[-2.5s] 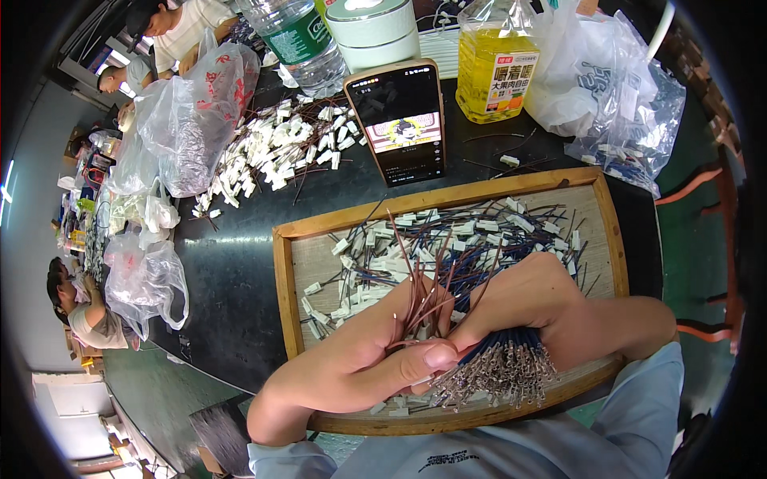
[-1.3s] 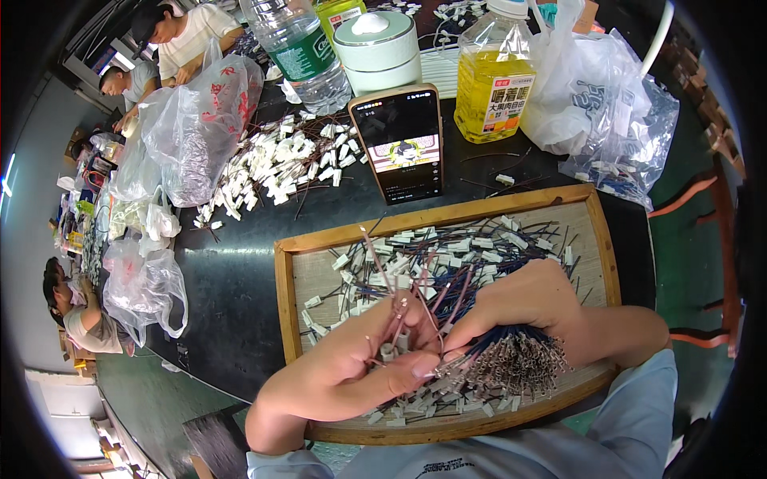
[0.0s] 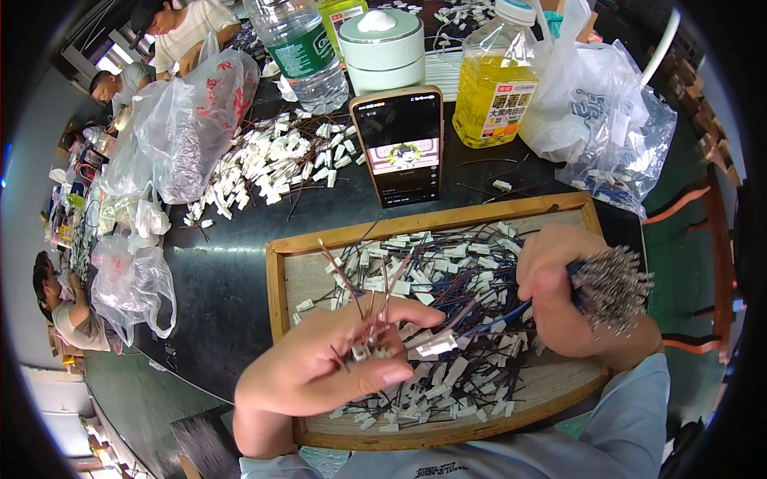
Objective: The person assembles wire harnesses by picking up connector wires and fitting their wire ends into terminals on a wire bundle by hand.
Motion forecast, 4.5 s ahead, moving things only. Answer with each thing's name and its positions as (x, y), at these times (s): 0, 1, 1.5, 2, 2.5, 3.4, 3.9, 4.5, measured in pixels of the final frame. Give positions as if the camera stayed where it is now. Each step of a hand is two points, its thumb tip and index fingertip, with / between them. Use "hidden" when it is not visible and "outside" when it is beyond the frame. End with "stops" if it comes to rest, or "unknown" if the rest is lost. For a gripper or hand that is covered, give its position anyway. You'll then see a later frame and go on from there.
bundle of blue wires with metal terminals: (605, 287) (568, 302) (565, 296) (565, 302) (540, 338) (538, 351) (514, 341) (519, 286)
bunch of brown wires with white connectors: (369, 333) (325, 296) (328, 298) (284, 272) (350, 314) (383, 328) (356, 317) (304, 279)
white connector with wire leads: hidden (375, 293) (378, 293) (368, 347) hidden hidden hidden hidden
left hand: (411, 371)/(423, 322) (367, 308)/(359, 286) (367, 307)/(362, 292) (280, 245)/(309, 269) (373, 335)/(379, 329) (425, 365)/(407, 350) (405, 353)/(389, 345) (295, 240)/(314, 260)
right hand: (503, 299)/(514, 290) (486, 315)/(484, 278) (485, 305)/(474, 281) (479, 336)/(470, 301) (469, 360)/(462, 317) (478, 384)/(461, 346) (480, 354)/(457, 321) (464, 313)/(470, 281)

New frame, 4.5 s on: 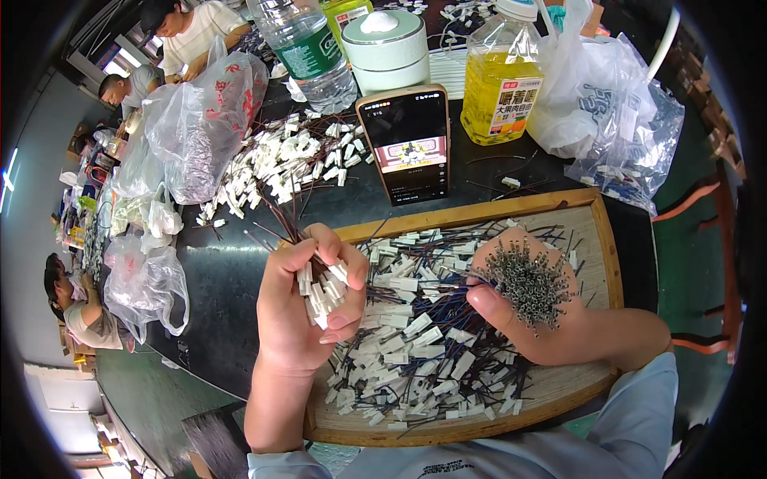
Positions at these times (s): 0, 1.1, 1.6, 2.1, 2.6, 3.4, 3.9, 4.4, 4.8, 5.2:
bundle of blue wires with metal terminals: (525, 283) (517, 355) (480, 369) (500, 368) (545, 340) (537, 327) (524, 351) (525, 357) (506, 364) (536, 330)
bunch of brown wires with white connectors: (314, 275) (373, 313) (418, 340) (355, 305) (304, 259) (347, 296) (370, 309) (374, 320) (395, 333) (334, 309)
white connector with wire leads: hidden (411, 334) (393, 321) (377, 308) (369, 362) hidden hidden hidden hidden hidden
white connector with wire leads: hidden hidden hidden hidden hidden (394, 313) (416, 330) (419, 343) (433, 347) (385, 319)
left hand: (305, 237)/(323, 257) (412, 318)/(432, 294) (427, 328)/(442, 313) (379, 291)/(380, 286) (303, 231)/(345, 240) (379, 296)/(399, 301) (415, 319)/(411, 312) (415, 327)/(419, 307) (438, 339)/(443, 318) (374, 305)/(390, 293)
right hand: (470, 309)/(477, 278) (472, 367)/(460, 323) (479, 369)/(455, 332) (495, 335)/(469, 308) (486, 357)/(468, 327) (478, 348)/(468, 300) (477, 360)/(464, 321) (478, 367)/(464, 334) (480, 372)/(453, 338) (483, 341)/(470, 302)

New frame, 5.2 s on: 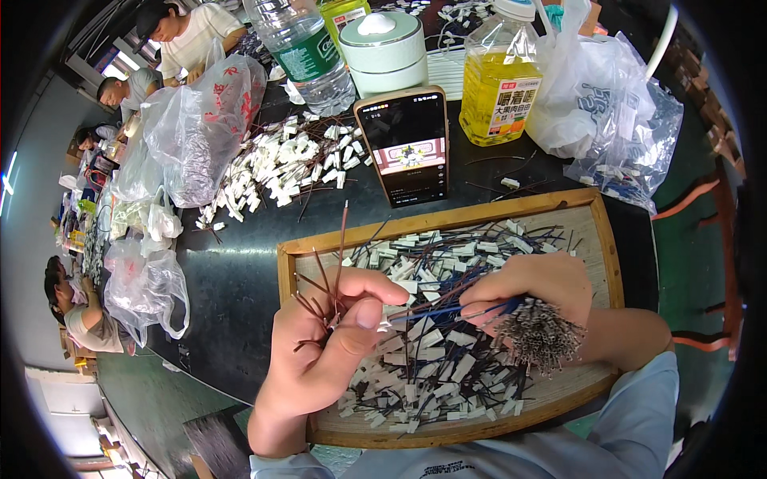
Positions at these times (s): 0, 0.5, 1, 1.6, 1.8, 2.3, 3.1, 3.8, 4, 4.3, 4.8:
bundle of blue wires with metal terminals: (536, 332) (513, 305) (546, 296) (546, 336) (540, 341) (530, 320) (550, 255) (556, 239) (560, 244) (548, 259) (532, 318)
bunch of brown wires with white connectors: (333, 314) (305, 270) (316, 270) (355, 327) (359, 329) (358, 334) (349, 287) (291, 259) (306, 267) (321, 267) (343, 303)
white connector with wire leads: hidden hidden hidden (410, 327) (417, 327) (410, 324) (388, 325) hidden hidden hidden hidden
left hand: (373, 309)/(389, 297) (288, 229)/(309, 250) (306, 236)/(340, 226) (393, 322)/(398, 309) (406, 329)/(402, 309) (398, 326)/(395, 309) (368, 278)/(377, 309) (259, 227)/(270, 217) (270, 228)/(296, 214) (292, 227)/(331, 245) (331, 262)/(359, 286)
right hand: (482, 344)/(469, 305) (457, 330)/(456, 298) (472, 327)/(471, 302) (482, 348)/(476, 320) (481, 352)/(470, 320) (481, 347)/(464, 314) (488, 279)/(481, 261) (525, 242)/(491, 229) (503, 259)/(495, 242) (483, 295)/(483, 276) (471, 329)/(468, 296)

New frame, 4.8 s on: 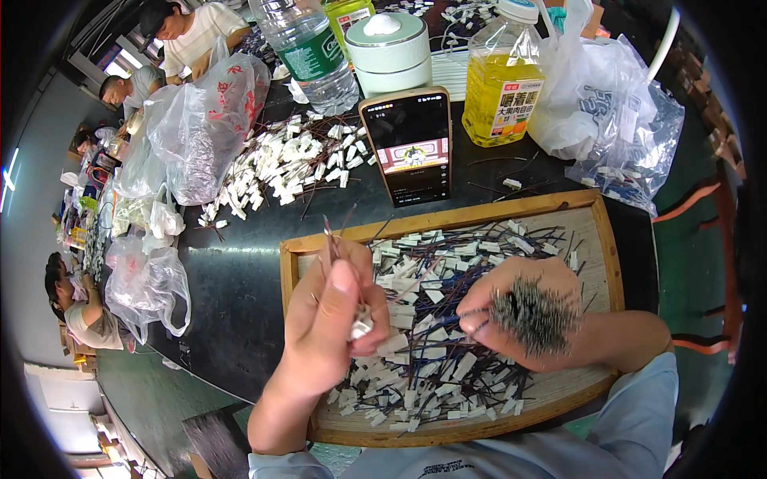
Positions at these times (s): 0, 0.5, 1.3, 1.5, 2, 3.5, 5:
bundle of blue wires with metal terminals: (533, 316) (517, 358) (496, 381) (480, 376) (549, 330) (550, 288) (551, 333)
bunch of brown wires with white connectors: (348, 299) (374, 314) (412, 349) (396, 349) (365, 323) (332, 276) (389, 338)
left hand: (337, 258)/(363, 283) (406, 315)/(399, 314) (439, 342)/(428, 321) (416, 333)/(403, 314) (413, 327)/(404, 321) (319, 245)/(358, 251) (428, 353)/(410, 324)
right hand: (473, 327)/(471, 294) (473, 374)/(457, 336) (483, 390)/(446, 355) (483, 377)/(447, 350) (482, 345)/(470, 315) (475, 321)/(488, 297) (480, 357)/(469, 326)

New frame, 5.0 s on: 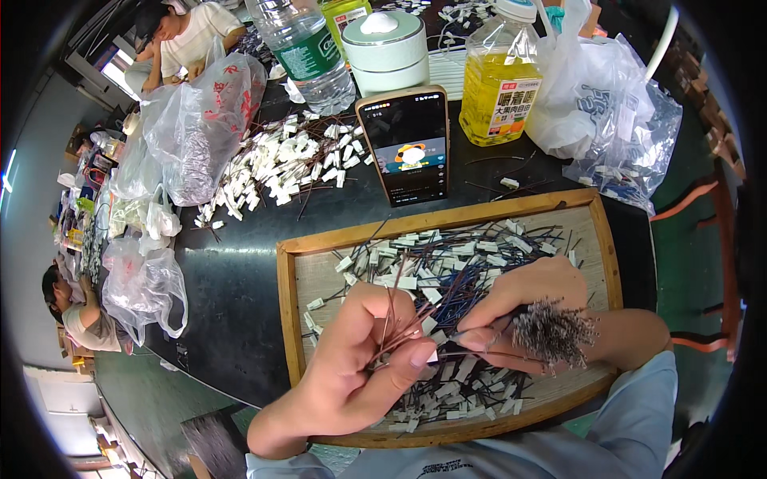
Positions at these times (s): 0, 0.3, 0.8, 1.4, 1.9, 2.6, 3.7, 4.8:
bundle of blue wires with metal terminals: (551, 333) (532, 353) (527, 318) (547, 321) (537, 270) (525, 303) (550, 341) (495, 377)
bunch of brown wires with white connectors: (388, 339) (403, 338) (344, 305) (350, 301) (306, 274) (350, 276) (367, 308) (412, 326)
white connector with wire leads: (431, 354) (439, 356) (383, 334) (384, 333) (378, 328) hidden hidden hidden
white connector with wire leads: hidden hidden hidden hidden hidden hidden (411, 331) (427, 359)
left hand: (428, 354)/(410, 325) (439, 354)/(429, 326) (379, 316)/(365, 294) (382, 306)/(389, 302) (291, 227)/(315, 246) (322, 253)/(367, 258) (402, 321)/(372, 309) (435, 345)/(430, 322)
right hand: (480, 358)/(469, 326) (485, 372)/(461, 339) (479, 330)/(473, 306) (476, 330)/(480, 316) (470, 307)/(470, 289) (472, 318)/(478, 296) (484, 356)/(472, 316) (490, 368)/(457, 345)

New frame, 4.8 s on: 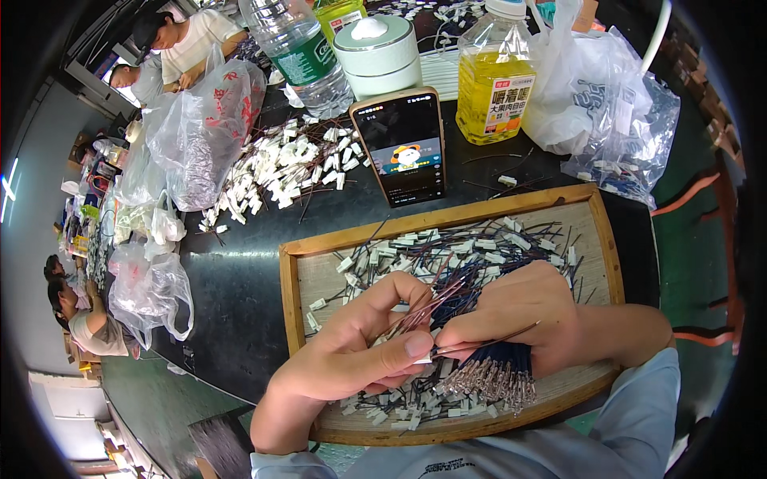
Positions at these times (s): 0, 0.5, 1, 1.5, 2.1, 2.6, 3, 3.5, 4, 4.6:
bundle of blue wires with metal terminals: (491, 374) (539, 321) (531, 268) (532, 285) (509, 334) (514, 313) (520, 284) (534, 312) (538, 310) (554, 288)
bunch of brown wires with white connectors: (407, 323) (361, 277) (307, 267) (345, 269) (386, 313) (354, 302) (344, 271) (375, 302) (383, 316) (337, 284)
white connector with wire leads: (423, 356) (379, 324) (367, 322) hidden hidden hidden hidden hidden hidden hidden
white connector with wire leads: hidden hidden hidden hidden hidden hidden hidden (404, 317) (415, 326) (389, 305)
left hand: (430, 341)/(426, 319) (373, 296)/(385, 309) (298, 242)/(325, 265) (322, 245)/(361, 241) (397, 319)/(398, 298) (377, 308)/(371, 292) (333, 259)/(362, 244) (386, 315)/(398, 303) (407, 333)/(405, 310) (347, 288)/(358, 287)
right hand: (488, 364)/(452, 341) (472, 326)/(470, 298) (467, 314)/(461, 293) (468, 308)/(466, 284) (466, 358)/(458, 328) (464, 337)/(456, 313) (466, 307)/(475, 265) (469, 331)/(468, 307) (470, 338)/(474, 313) (471, 307)/(483, 284)

